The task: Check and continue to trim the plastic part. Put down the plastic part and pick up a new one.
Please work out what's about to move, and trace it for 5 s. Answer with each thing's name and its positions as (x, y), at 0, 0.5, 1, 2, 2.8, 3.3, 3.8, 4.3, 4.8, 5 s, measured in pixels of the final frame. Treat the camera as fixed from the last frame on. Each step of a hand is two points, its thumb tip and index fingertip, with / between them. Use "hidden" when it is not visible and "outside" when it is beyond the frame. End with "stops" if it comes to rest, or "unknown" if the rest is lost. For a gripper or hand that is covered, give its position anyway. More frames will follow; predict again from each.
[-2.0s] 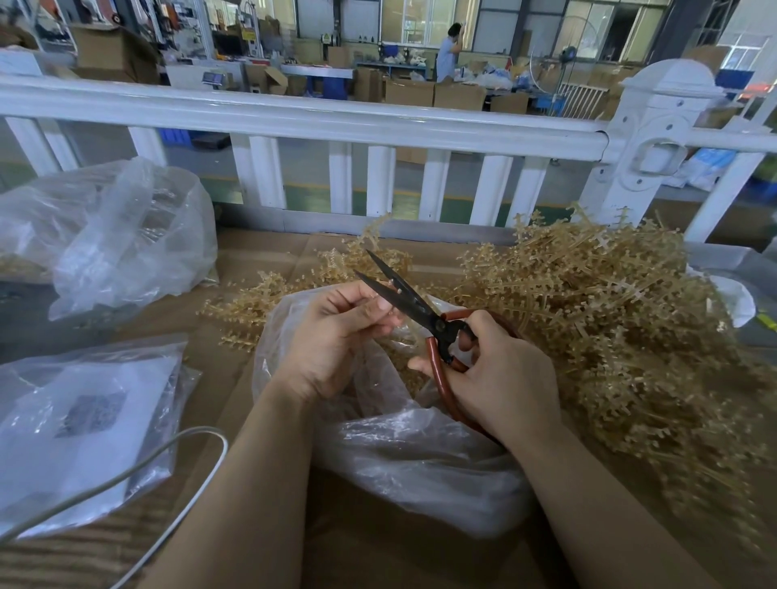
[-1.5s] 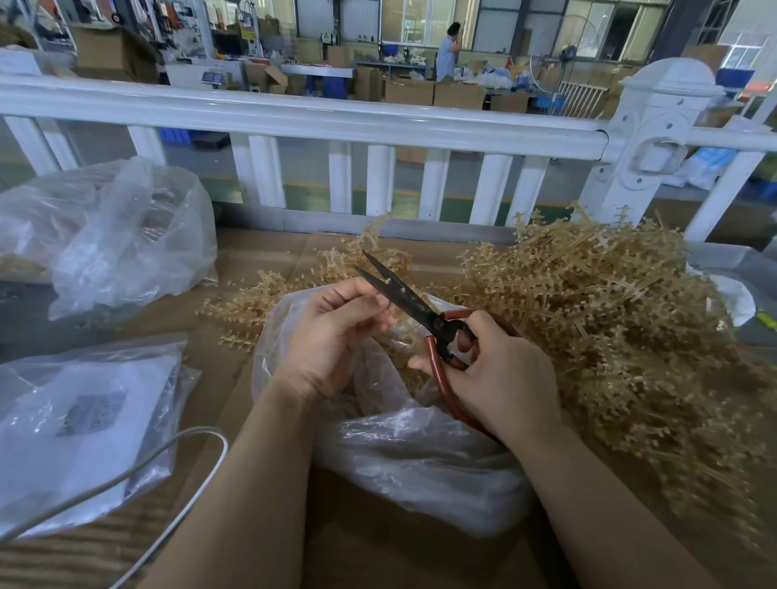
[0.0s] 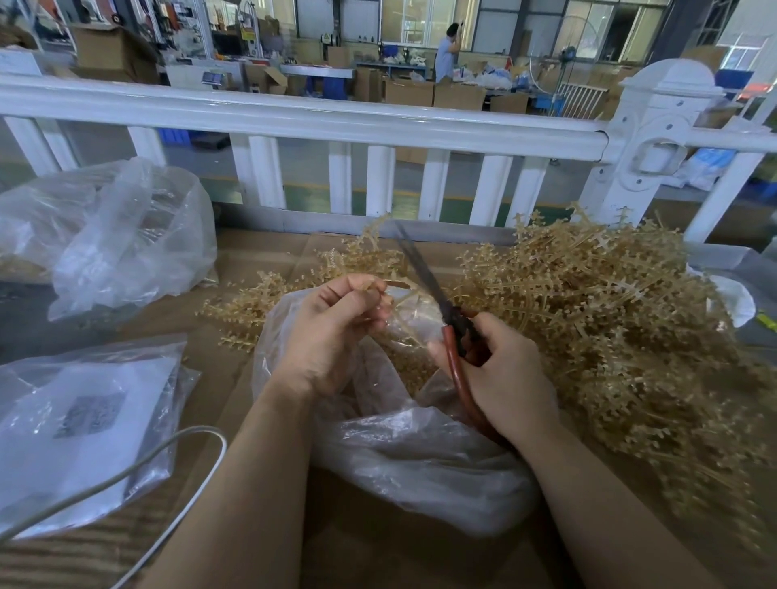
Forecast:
red-handled scissors: (455, 321) (482, 307) (501, 301) (511, 299) (497, 292) (497, 286) (448, 295) (455, 300) (451, 301) (459, 296)
small golden plastic sprig: (401, 306) (411, 304) (412, 327) (434, 338) (418, 283) (411, 299) (382, 275) (386, 281) (386, 284) (395, 289)
left hand: (377, 297)/(383, 293) (380, 306)/(382, 299) (385, 313)/(389, 306) (424, 346)/(430, 335) (418, 307)/(397, 303) (440, 329)/(441, 319) (407, 297)/(410, 299) (420, 318)/(419, 307) (423, 320)/(422, 320) (425, 323)/(427, 326)
right hand: (429, 343)/(448, 343) (446, 332)/(453, 335) (446, 332)/(472, 342) (450, 336)/(478, 328) (437, 317)/(467, 320) (442, 319)/(469, 317) (415, 309)/(437, 326) (424, 316)/(429, 329) (420, 331)/(427, 329) (427, 325)/(432, 327)

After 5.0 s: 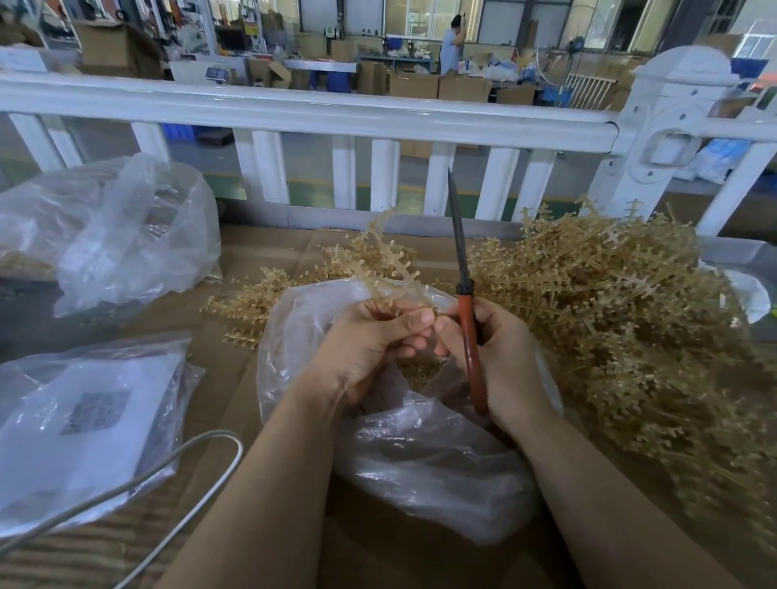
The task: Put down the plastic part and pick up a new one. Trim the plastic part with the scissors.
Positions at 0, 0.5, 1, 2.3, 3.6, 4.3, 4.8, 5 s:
red-handled scissors: (466, 293) (453, 321) stops
small golden plastic sprig: (401, 285) (378, 267) (383, 274) (369, 264) (365, 268) (374, 272) stops
left hand: (432, 320)/(433, 323) (399, 291)/(402, 297) (411, 297)/(408, 308) (401, 299)/(402, 298) (388, 283)/(393, 279) (401, 297)/(409, 293) stops
right hand: (433, 322)/(439, 324) (420, 350)/(456, 332) (416, 357)/(453, 334) (420, 351)/(457, 330) (419, 350)/(457, 343) (421, 346)/(465, 336) (421, 347)/(466, 342) (423, 346)/(468, 342)

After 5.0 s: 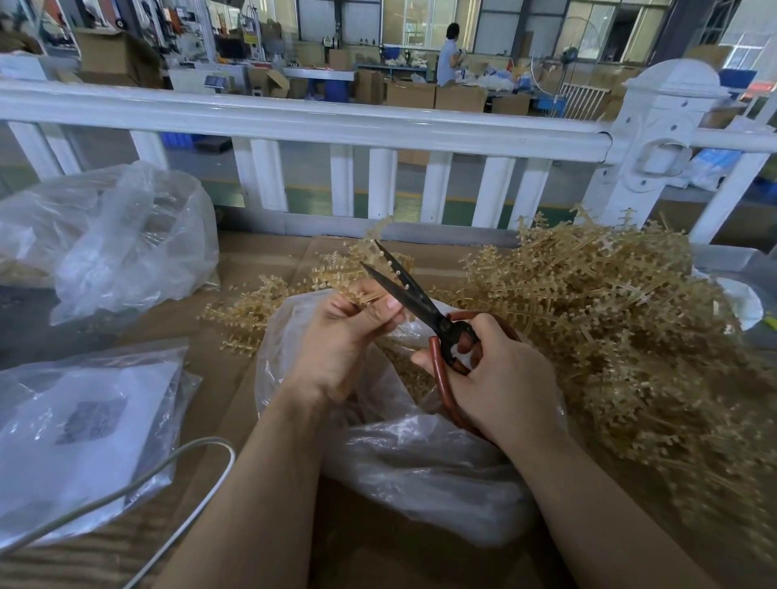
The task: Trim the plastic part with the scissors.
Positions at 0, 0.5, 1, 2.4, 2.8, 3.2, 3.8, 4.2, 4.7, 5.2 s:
small golden plastic sprig: (371, 282) (373, 282) (372, 280) (375, 291) (382, 296) (390, 292) (408, 286) (402, 309) (403, 318) (404, 320)
left hand: (401, 306)/(404, 300) (404, 308)/(404, 302) (397, 294)/(390, 296) (403, 312)/(404, 304) (411, 318)/(409, 306) (381, 275)/(396, 260) (413, 291)/(406, 267) (409, 301)/(413, 301) (408, 310)/(414, 301) (404, 306)/(414, 300)

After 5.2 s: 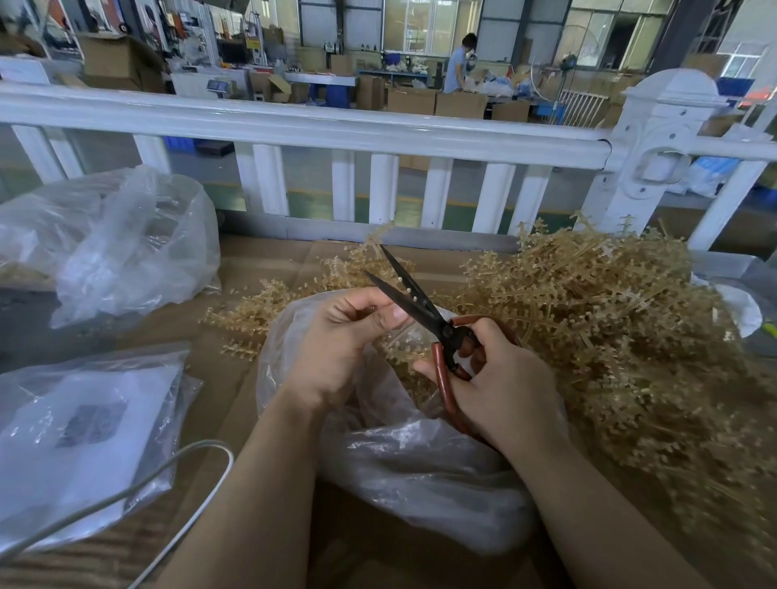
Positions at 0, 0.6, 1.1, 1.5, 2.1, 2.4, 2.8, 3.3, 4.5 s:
red-handled scissors: (449, 335) (451, 335) (470, 327) (448, 335) (447, 336) stops
left hand: (404, 311)/(414, 305) (398, 312)/(401, 305) (401, 311)/(402, 307) (404, 317)/(408, 310) (402, 312)/(408, 306) (393, 301)/(399, 299) (393, 298)/(400, 298) (394, 300)/(401, 299) (387, 302)/(391, 306)
right hand: (418, 361)/(457, 347) (422, 362)/(454, 339) (434, 350)/(468, 339) (419, 364)/(457, 347) stops

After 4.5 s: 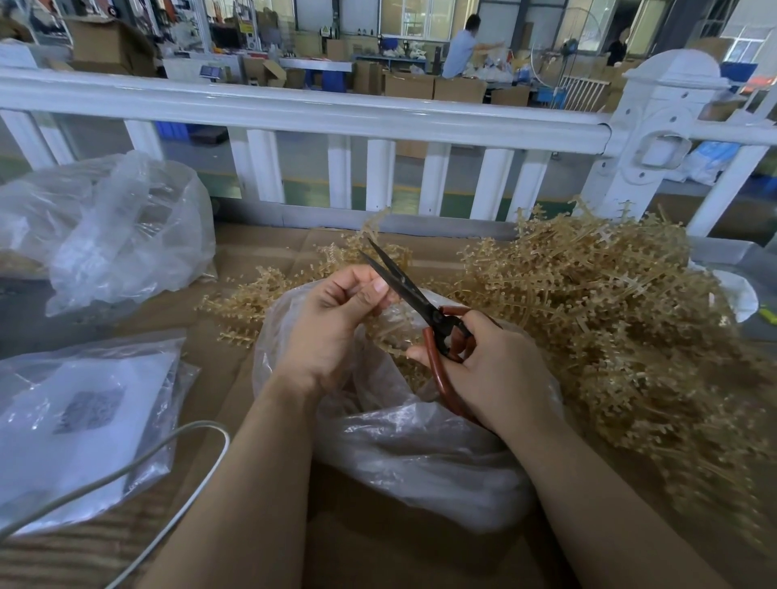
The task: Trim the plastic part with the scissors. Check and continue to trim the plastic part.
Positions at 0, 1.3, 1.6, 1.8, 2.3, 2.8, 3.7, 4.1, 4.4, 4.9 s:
red-handled scissors: (439, 323) (495, 279) (505, 274) (509, 273) (486, 274) (486, 273) (466, 289) (445, 310) (443, 313) (442, 316)
small golden plastic sprig: (391, 307) (456, 309) (449, 313) (443, 311) (429, 296) (413, 290) (387, 266) (376, 268) stops
left hand: (384, 287)/(389, 292) (439, 338)/(434, 307) (435, 338)/(440, 326) (435, 329)/(432, 313) (420, 298)/(425, 311) (425, 305)/(425, 316) (399, 292)/(395, 289) (391, 292)/(396, 292) (392, 294)/(403, 291) (387, 292)/(387, 300)
right hand: (412, 346)/(444, 337) (456, 305)/(459, 313) (459, 297)/(465, 308) (465, 293)/(464, 303) (437, 312)/(448, 295) (431, 306)/(444, 301) (430, 316)/(450, 307) (413, 340)/(453, 320) (410, 341)/(456, 321) (408, 343)/(453, 328)

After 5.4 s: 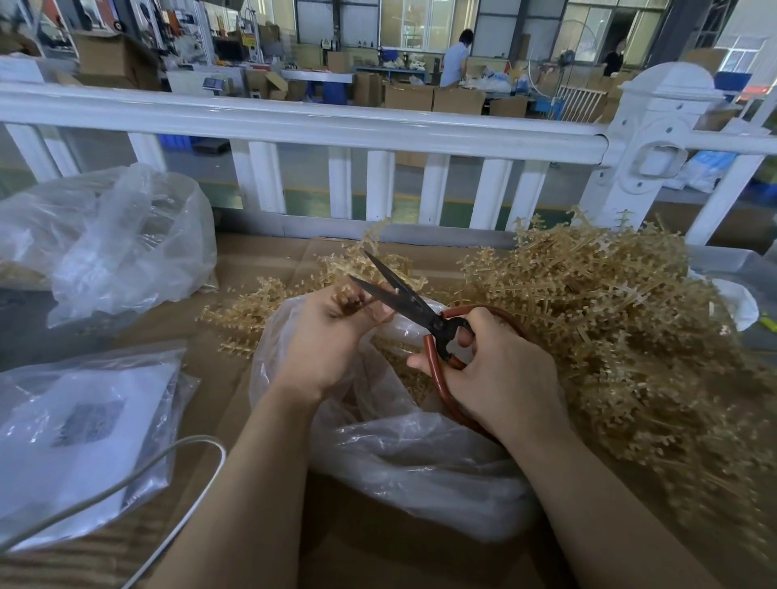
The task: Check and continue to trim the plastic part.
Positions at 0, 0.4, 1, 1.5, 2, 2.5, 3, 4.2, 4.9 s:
small golden plastic sprig: (374, 281) (375, 282) (374, 276) (373, 281) (377, 285) (385, 293) (384, 298) (392, 298) (379, 293)
left hand: (386, 308)/(394, 305) (395, 309)/(396, 308) (373, 294)/(381, 299) (383, 294)/(388, 302) (380, 303)/(375, 310) (385, 311)/(392, 312) (385, 309)/(387, 313) (388, 305)/(394, 300) (380, 300)/(383, 302)

